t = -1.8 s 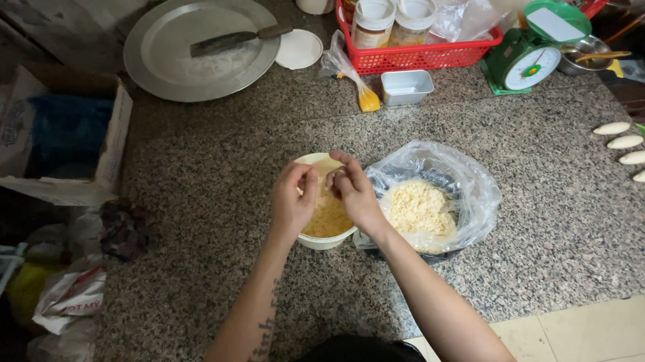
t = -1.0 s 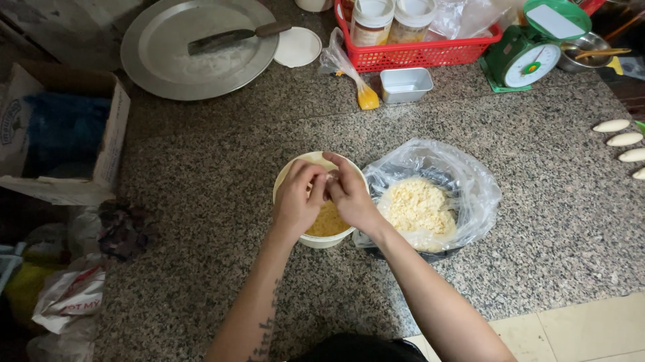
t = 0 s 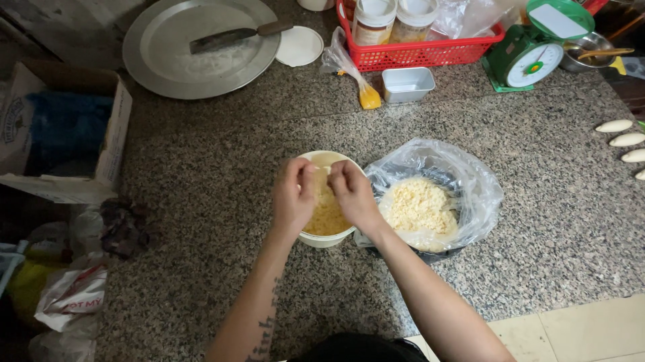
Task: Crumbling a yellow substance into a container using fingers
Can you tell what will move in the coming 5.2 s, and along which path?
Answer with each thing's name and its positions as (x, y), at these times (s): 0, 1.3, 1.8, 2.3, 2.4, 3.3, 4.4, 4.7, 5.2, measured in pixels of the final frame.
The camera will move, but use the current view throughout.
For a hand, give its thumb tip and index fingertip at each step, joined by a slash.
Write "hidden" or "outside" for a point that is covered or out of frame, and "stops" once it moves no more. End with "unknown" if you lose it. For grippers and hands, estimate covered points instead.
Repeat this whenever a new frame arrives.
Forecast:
clump of pale yellow shredded cheese: (324, 170) (327, 168) (326, 170) (329, 175) (327, 176) (328, 177) (325, 174) (325, 174) (339, 176)
right hand: (334, 171)/(329, 174) (332, 168)/(328, 174) (333, 170)/(329, 173) (332, 169)/(327, 173) (331, 169)/(326, 173) (331, 169)/(326, 175) (326, 173)/(322, 177) (325, 174)/(323, 177) (322, 179)/(330, 169)

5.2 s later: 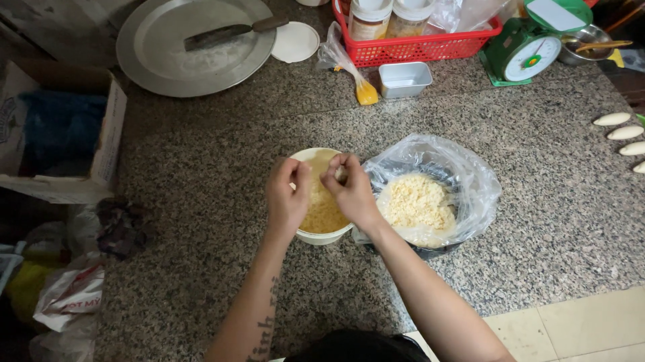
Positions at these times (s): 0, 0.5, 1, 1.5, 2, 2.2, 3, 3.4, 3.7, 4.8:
clump of pale yellow shredded cheese: (338, 173) (329, 172) (320, 170) (322, 169) (323, 172) (335, 172) (325, 171) (326, 175) (323, 173) (322, 161)
left hand: (304, 164)/(304, 172) (322, 174)/(322, 170) (312, 167)/(310, 166) (312, 166)/(309, 169) (314, 166)/(312, 172) (306, 164)/(306, 173) (316, 171)/(314, 170) (316, 173)/(313, 174) (316, 173)/(314, 174) (298, 163)/(299, 167)
right hand: (320, 176)/(328, 166) (330, 179)/(319, 152) (329, 169)/(323, 168) (325, 168)/(320, 169) (319, 172)/(316, 171) (325, 170)/(321, 170) (333, 174)/(323, 163) (333, 171)/(324, 158) (324, 175)/(321, 173) (328, 160)/(323, 161)

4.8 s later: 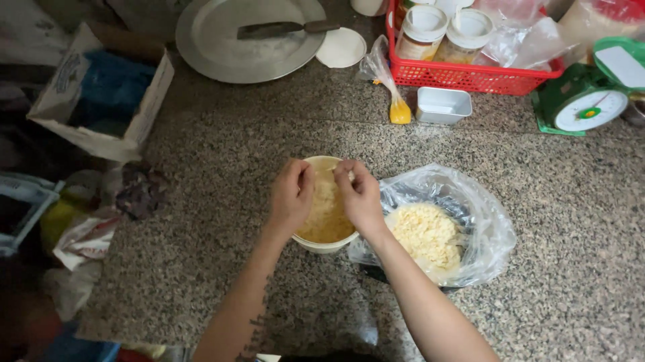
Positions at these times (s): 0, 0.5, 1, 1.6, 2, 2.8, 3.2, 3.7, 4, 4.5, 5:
clump of pale yellow shredded cheese: (334, 171) (327, 170) (330, 178) (339, 173) (333, 172) (334, 171) (330, 169) (336, 171) (334, 171) (337, 169) (349, 172)
left hand: (311, 171)/(311, 175) (313, 173)/(313, 172) (324, 175)/(321, 174) (320, 178)/(319, 169) (324, 174)/(324, 171) (321, 168)/(322, 166) (316, 164)/(317, 161) (333, 173)/(331, 170) (328, 169)/(328, 166) (320, 165)/(323, 165) (322, 170)/(323, 165)
right hand: (340, 171)/(335, 171) (333, 168)/(328, 170) (328, 175)/(324, 178) (337, 179)/(329, 160) (342, 175)/(328, 170) (349, 172)/(340, 170) (338, 171)/(334, 173) (337, 173)/(333, 173) (336, 172)/(333, 174) (344, 169)/(340, 170) (348, 178)/(344, 157)

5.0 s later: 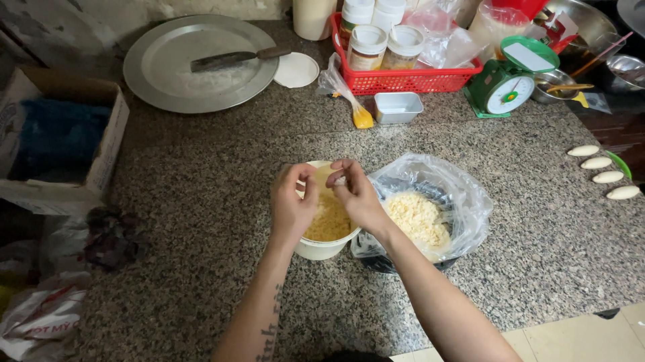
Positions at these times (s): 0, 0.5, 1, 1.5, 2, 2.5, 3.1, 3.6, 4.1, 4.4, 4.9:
left hand: (312, 179)/(313, 173) (329, 184)/(330, 180) (329, 189)/(326, 184) (326, 185)/(323, 184) (324, 178)/(323, 178) (323, 178)/(322, 177) (327, 180)/(324, 181) (322, 180)/(321, 177) (317, 178)/(317, 180) (323, 180)/(321, 179) (325, 179)/(323, 178)
right hand: (338, 186)/(333, 166) (334, 184)/(325, 158) (341, 176)/(331, 158) (337, 177)/(329, 162) (327, 181)/(325, 179) stops

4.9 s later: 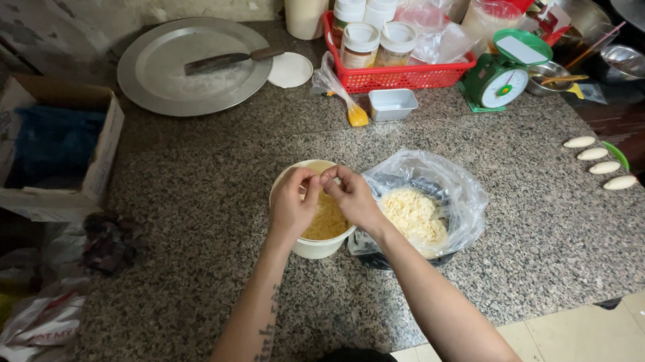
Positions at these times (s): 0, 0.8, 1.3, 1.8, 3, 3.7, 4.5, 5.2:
right hand: (319, 178)/(317, 180) (329, 188)/(316, 165) (329, 185)/(319, 157) (325, 190)/(314, 157) (322, 189)/(312, 158) (322, 179)/(313, 178) stops

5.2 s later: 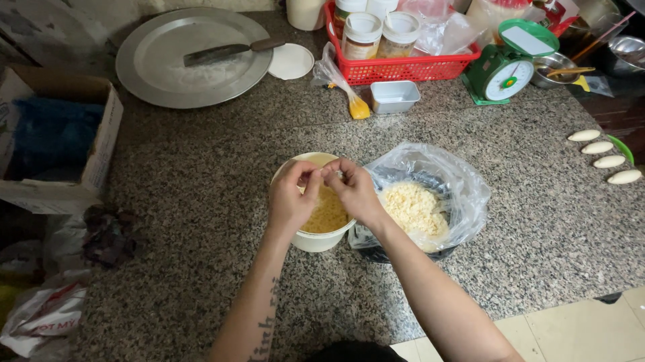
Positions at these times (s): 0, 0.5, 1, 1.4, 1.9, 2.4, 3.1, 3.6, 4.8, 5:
left hand: (318, 173)/(317, 173) (313, 168)/(312, 168) (314, 170)/(310, 172) (302, 167)/(304, 169) (322, 179)/(324, 170) (327, 178)/(323, 172) (306, 167)/(306, 166) (307, 167)/(307, 166) (312, 175)/(309, 166) (326, 176)/(321, 166)
right hand: (323, 172)/(320, 172) (323, 170)/(318, 169) (328, 167)/(323, 170) (331, 168)/(326, 167) (331, 173)/(326, 152) (334, 167)/(325, 149) (326, 169)/(323, 170) (323, 175)/(320, 165) (335, 179)/(327, 158) (325, 181)/(314, 151)

